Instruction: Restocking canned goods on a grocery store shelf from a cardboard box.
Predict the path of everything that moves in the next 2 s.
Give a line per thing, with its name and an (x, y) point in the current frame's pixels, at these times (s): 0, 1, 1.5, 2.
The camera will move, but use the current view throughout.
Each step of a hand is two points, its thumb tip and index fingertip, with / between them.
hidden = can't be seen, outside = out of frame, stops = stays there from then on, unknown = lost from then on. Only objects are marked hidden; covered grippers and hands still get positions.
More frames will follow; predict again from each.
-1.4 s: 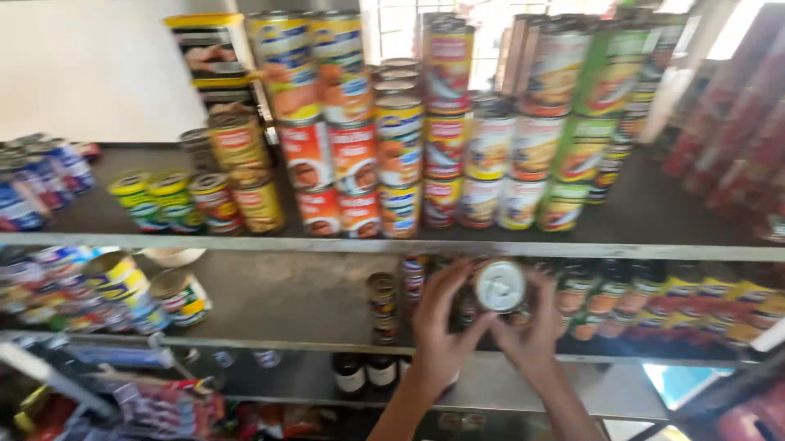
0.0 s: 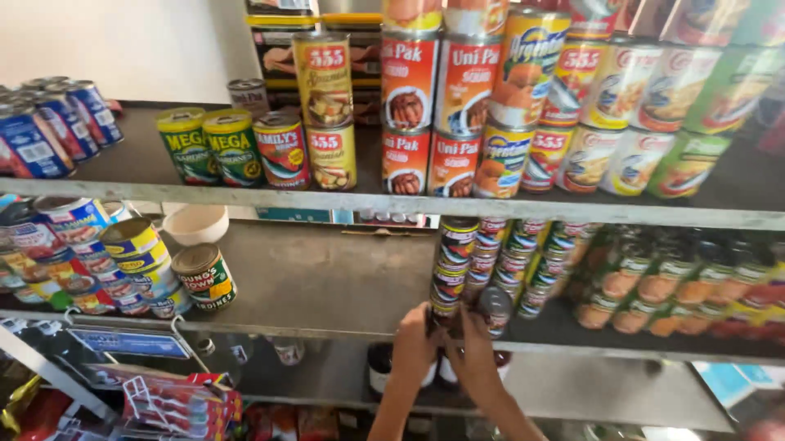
stack of dark Family's sardine cans: (450, 272) (432, 249) (432, 236) (433, 243)
left hand: (453, 322)/(439, 305) (426, 268)/(421, 264) (420, 251)/(418, 238) (428, 256)/(418, 236)
right hand: (447, 334)/(461, 298) (430, 273)/(427, 260) (431, 258)/(435, 250) (427, 258)/(432, 255)

